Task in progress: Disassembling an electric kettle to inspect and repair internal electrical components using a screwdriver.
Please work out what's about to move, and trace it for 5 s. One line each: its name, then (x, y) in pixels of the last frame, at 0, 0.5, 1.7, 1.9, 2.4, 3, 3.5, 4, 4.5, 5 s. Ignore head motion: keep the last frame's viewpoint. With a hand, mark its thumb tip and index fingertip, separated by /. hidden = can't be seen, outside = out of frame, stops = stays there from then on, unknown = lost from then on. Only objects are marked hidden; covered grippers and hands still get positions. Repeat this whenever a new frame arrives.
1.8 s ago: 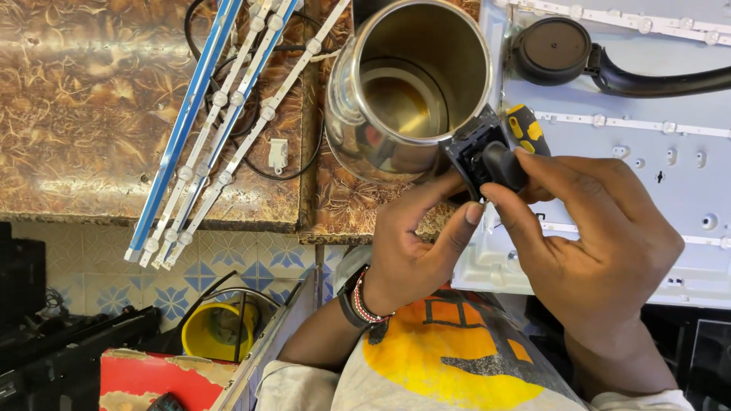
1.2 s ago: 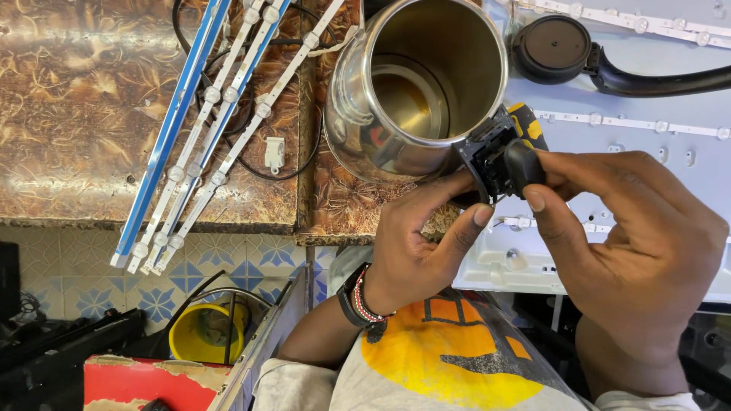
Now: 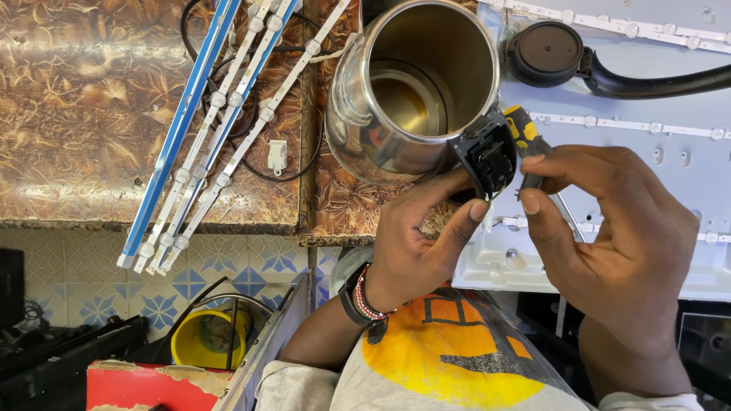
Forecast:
stainless steel kettle body: (409, 97) (408, 96) (418, 90) (418, 90) (418, 90) (388, 127) (374, 118) (388, 115) (348, 84) (353, 78)
black kettle handle with lid: (596, 74) (596, 74) (596, 74) (596, 74) (637, 63) (571, 58) (491, 136) (481, 118) (423, 36) (451, 17)
black oval switch button: (533, 174) (506, 167) (501, 170) (501, 170) (501, 170) (501, 170) (482, 130) (461, 85) (436, 32) outside
left hand: (480, 206)/(483, 174) (481, 207)/(486, 172) (486, 218)/(480, 176) (495, 217)/(482, 176) (420, 227)/(423, 193) (474, 238)/(487, 187) (473, 220)/(504, 183) (543, 218)/(534, 156) (498, 129)/(499, 56) (532, 81)/outside
right hand: (527, 185)/(540, 162) (510, 177)/(524, 148) (598, 188)/(604, 174) (647, 143)/(659, 123) (664, 108)/(650, 66) (688, 81)/(634, 31) (576, 193)/(536, 142) (508, 232)/(555, 165) (450, 200)/(472, 172) (439, 195)/(474, 167)

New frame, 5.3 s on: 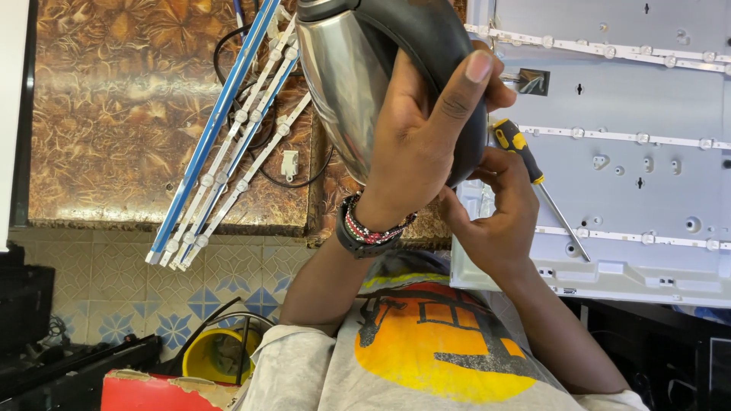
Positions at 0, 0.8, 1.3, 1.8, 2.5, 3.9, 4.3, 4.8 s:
stainless steel kettle body: (352, 86) (389, 93) (388, 94) (386, 90) (380, 90) (332, 37) (335, 46) (342, 57)
black kettle handle with lid: (425, 34) (486, 50) (479, 49) (487, 48) (483, 50) (440, 60) (464, 63) (475, 69)
left hand: (479, 67)/(475, 53) (526, 80)/(524, 48) (518, 77)/(520, 42) (524, 68)/(521, 51) (516, 63)/(515, 48) outside/(444, 3) outside (470, 1)/outside
right hand: (441, 187)/(472, 159) (476, 191)/(493, 177) (479, 193)/(492, 180) (470, 181)/(483, 177) (490, 165)/(486, 164) (419, 185)/(454, 146) (425, 171)/(477, 137) (451, 155)/(479, 117)

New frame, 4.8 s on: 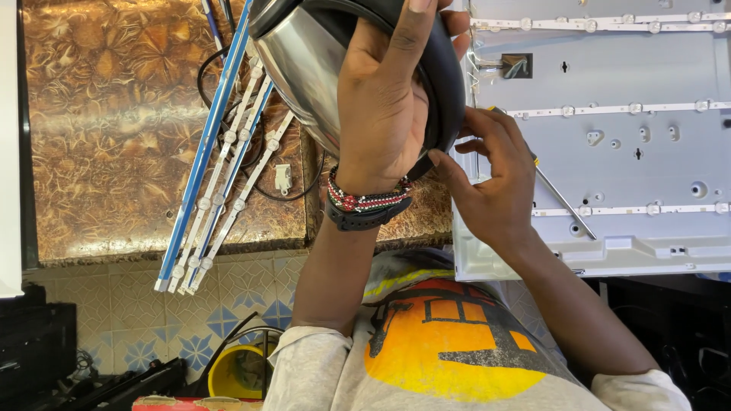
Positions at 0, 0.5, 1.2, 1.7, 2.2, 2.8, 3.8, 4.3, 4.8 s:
stainless steel kettle body: (314, 69) (315, 63) (345, 84) (331, 88) (317, 92) (308, 91) (317, 100) (323, 98) (312, 98)
black kettle handle with lid: (440, 66) (439, 64) (453, 29) (457, 60) (438, 64) (420, 74) (441, 73) (453, 72) (439, 68)
left hand: (423, 2)/outside (418, 2)/outside (483, 13)/(489, 9) (431, 7)/(460, 9) (416, 14)/(426, 8) (395, 19)/(407, 28) (419, 15)/(432, 38) (434, 19)/(439, 23) (423, 13)/(426, 30)
right hand: (435, 151)/(458, 110) (423, 157)/(453, 111) (456, 143)/(468, 123) (458, 149)/(478, 110) (452, 153)/(468, 104) (458, 146)/(464, 115) (460, 142)/(471, 113) (465, 143)/(485, 107) (462, 137)/(486, 116)

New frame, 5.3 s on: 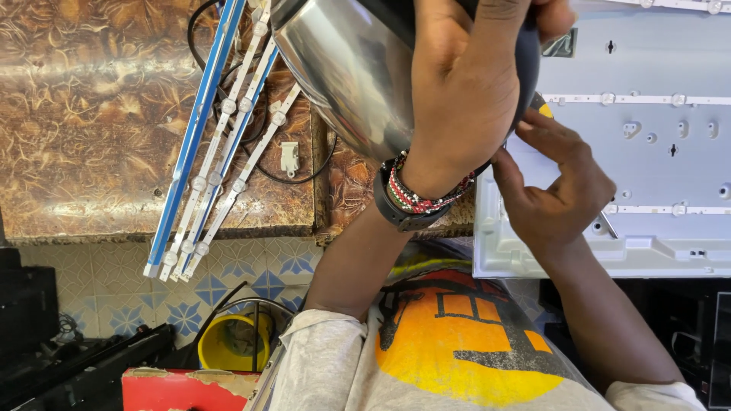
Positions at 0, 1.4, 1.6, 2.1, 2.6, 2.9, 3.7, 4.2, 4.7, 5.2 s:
stainless steel kettle body: (356, 71) (346, 58) (348, 59) (339, 71) (338, 68) (353, 82) (369, 70) (376, 86) (393, 81) (375, 102)
black kettle handle with lid: (528, 51) outside outside outside outside outside outside outside outside outside
yellow and black screwdriver: (546, 112) outside outside outside outside outside outside outside outside outside
left hand: outside outside outside outside outside outside outside outside outside (476, 5)/outside
right hand: (495, 142)/(532, 126) (721, 160)/(706, 155) (696, 189)/(670, 182) (658, 187)/(668, 180) (635, 198)/(651, 180) (643, 177)/(611, 140) (580, 162)/(567, 142) (593, 161)/(572, 148) (579, 179)/(549, 162) (601, 168)/(569, 163)

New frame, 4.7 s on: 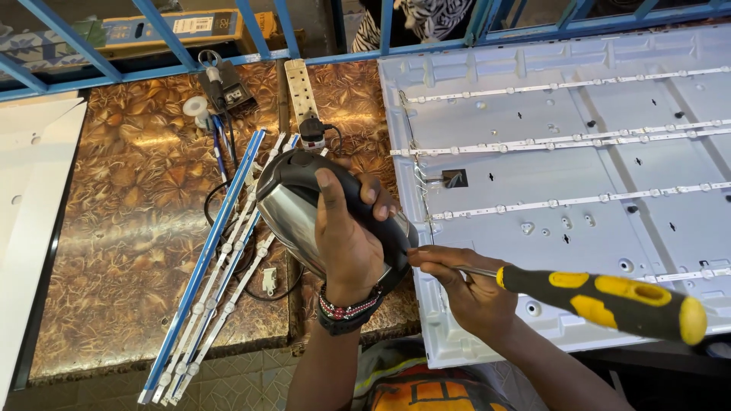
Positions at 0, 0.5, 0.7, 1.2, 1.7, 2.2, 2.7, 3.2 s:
stainless steel kettle body: (304, 226) (302, 237) (311, 238) (345, 257) (334, 265) (339, 266) stops
black kettle handle with lid: (308, 174) (315, 186) (323, 186) (366, 223) (378, 255) (371, 248) (370, 257) (400, 258)
black oval switch button: hidden hidden hidden (372, 222) (402, 270) hidden hidden hidden
yellow and black screwdriver: (537, 285) (561, 270) (569, 295) (501, 211) (482, 236) (474, 227) stops
left hand: (319, 178)/(351, 169) (345, 187)/(351, 176) (358, 190)/(364, 179) (435, 248)/(428, 232) (444, 296)/(439, 296) (456, 304)/(453, 306) (458, 308)/(457, 315) (443, 332)/(432, 291)
right hand: (429, 265)/(416, 258) (445, 257)/(430, 257) (440, 267)/(434, 259) (513, 242)/(505, 250) (479, 249)/(481, 236) (346, 296)/(347, 233) (345, 295)/(341, 244) (395, 290)/(406, 224)

